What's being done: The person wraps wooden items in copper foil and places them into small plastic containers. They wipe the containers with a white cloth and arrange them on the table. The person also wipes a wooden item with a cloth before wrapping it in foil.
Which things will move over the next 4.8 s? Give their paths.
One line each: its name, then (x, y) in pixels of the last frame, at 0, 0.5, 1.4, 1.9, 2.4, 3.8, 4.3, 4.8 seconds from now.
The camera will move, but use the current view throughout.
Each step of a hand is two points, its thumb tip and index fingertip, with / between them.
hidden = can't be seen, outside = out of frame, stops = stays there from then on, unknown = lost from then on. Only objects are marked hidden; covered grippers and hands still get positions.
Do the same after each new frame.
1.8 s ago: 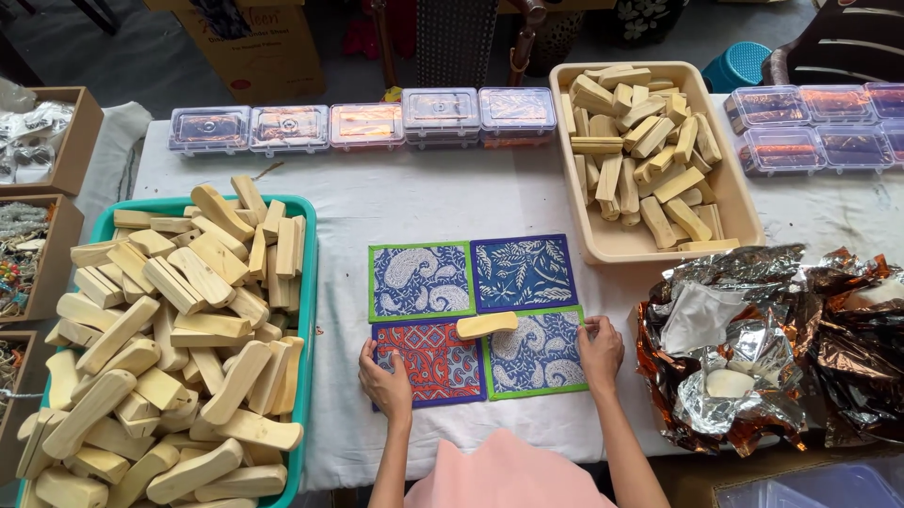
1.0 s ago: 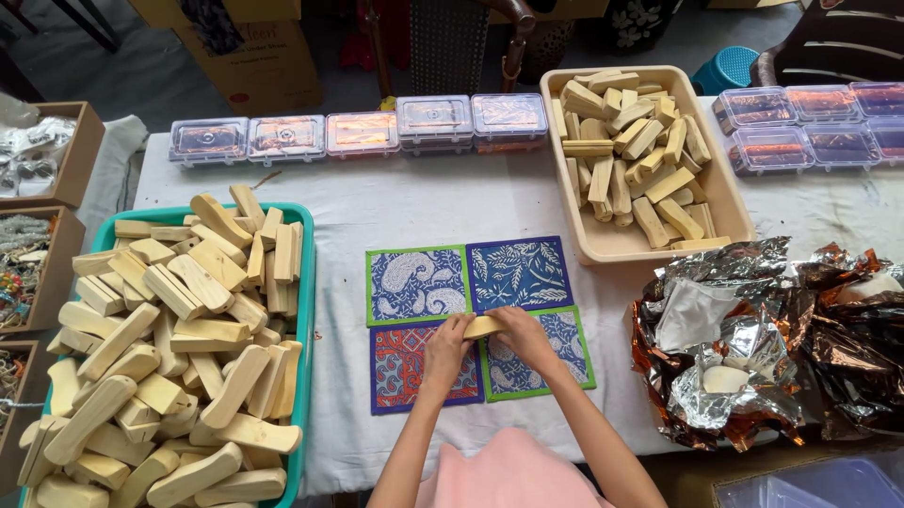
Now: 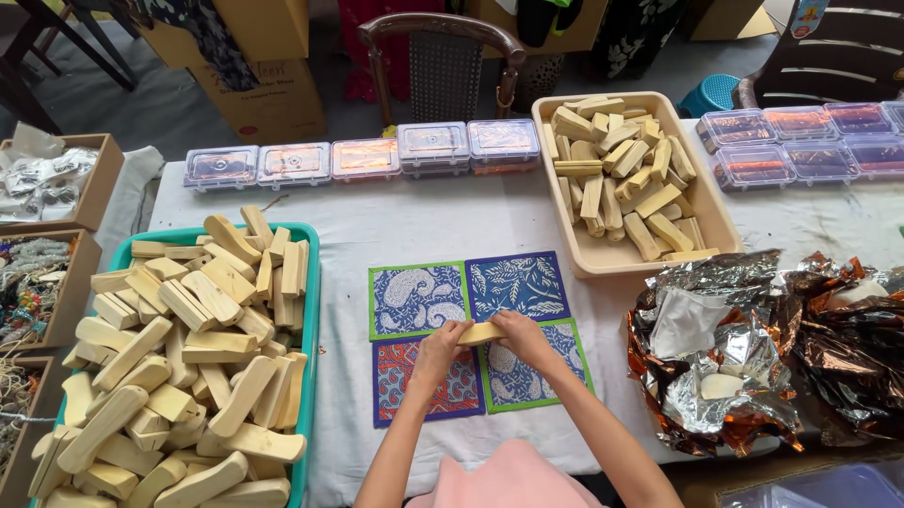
silver and copper foil sheet: (727, 384) (727, 384) (727, 384) (727, 384) (727, 384) (733, 364) (724, 365) (710, 366)
left hand: (465, 349)/(471, 321) (468, 349)/(472, 322) (469, 351)/(468, 322) (542, 335)/(535, 319) (673, 354)/(664, 353) (659, 316)/(652, 309) (686, 334)/(675, 324) (689, 360)/(682, 352)
right hand: (495, 343)/(490, 322) (496, 343)/(489, 322) (506, 354)/(501, 316) (727, 345)/(731, 336) (749, 360)/(748, 347) (709, 332)/(707, 313) (716, 342)/(717, 329) (716, 379)/(717, 356)

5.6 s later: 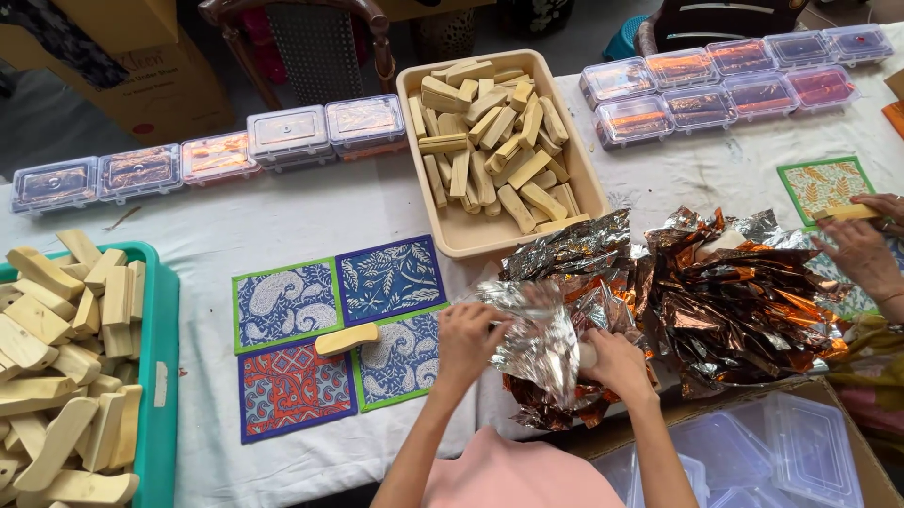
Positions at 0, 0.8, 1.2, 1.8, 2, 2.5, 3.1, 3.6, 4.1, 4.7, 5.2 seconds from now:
pale wooden block stack: (347, 339) (347, 339) (347, 339) hidden hidden hidden (360, 347) (437, 347) (367, 332) (359, 354) (358, 348)
silver and copper foil sheet: (537, 336) (419, 317) (404, 325) (353, 332) (348, 332) (337, 323) (290, 316) (321, 315) (323, 313) (314, 317) (314, 317)
left hand: (510, 326)/(502, 321) (392, 358)/(385, 352) (330, 367)/(336, 357) (347, 361)/(332, 349) (381, 382)/(368, 355) (337, 369)/(349, 354) (325, 367)/(338, 347) (372, 377)/(366, 344) (372, 393)/(367, 358) (341, 369)/(340, 338) (350, 366)/(344, 330)
right hand: (580, 369)/(586, 341) (453, 340)/(474, 297) (440, 339)/(461, 313) (398, 366)/(433, 331) (394, 365)/(434, 330) (420, 334)/(424, 321) (377, 361)/(368, 334) (444, 367)/(457, 344) (381, 345)/(388, 322) (380, 357)/(376, 335) (372, 368)/(370, 335)

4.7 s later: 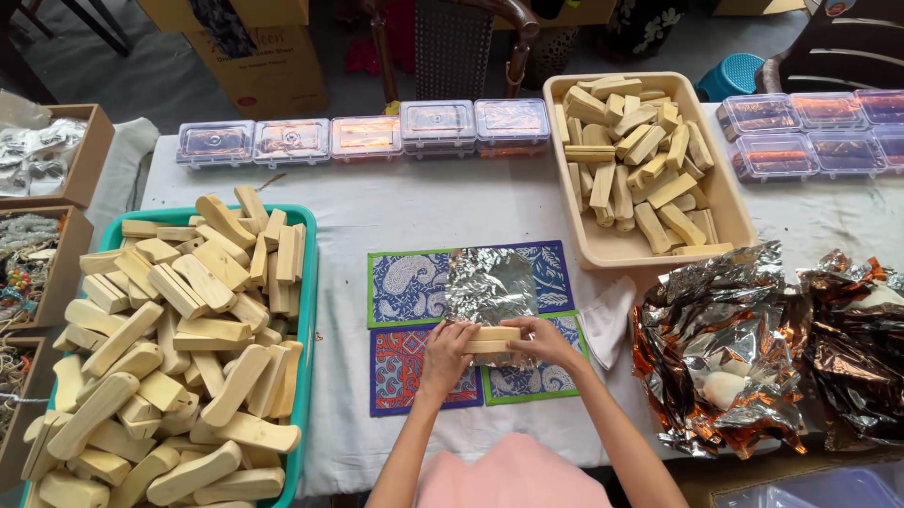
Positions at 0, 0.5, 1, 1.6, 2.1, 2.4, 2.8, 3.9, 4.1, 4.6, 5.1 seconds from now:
left hand: (471, 353)/(478, 323) (477, 352)/(479, 316) (475, 359)/(451, 314) (474, 356)/(467, 321) (475, 355)/(467, 323) (477, 355)/(467, 325) (476, 356)/(467, 325) (487, 372)/(488, 361) (479, 369)/(486, 359) (478, 364)/(476, 357) (483, 358)/(479, 331)
right hand: (508, 348)/(501, 326) (502, 357)/(503, 325) (503, 353)/(501, 323) (506, 356)/(499, 322) (504, 355)/(499, 322) (504, 354)/(500, 323) (503, 355)/(500, 323) (507, 351)/(502, 320) (508, 351)/(504, 320) (506, 350)/(514, 310) (511, 348)/(503, 324)

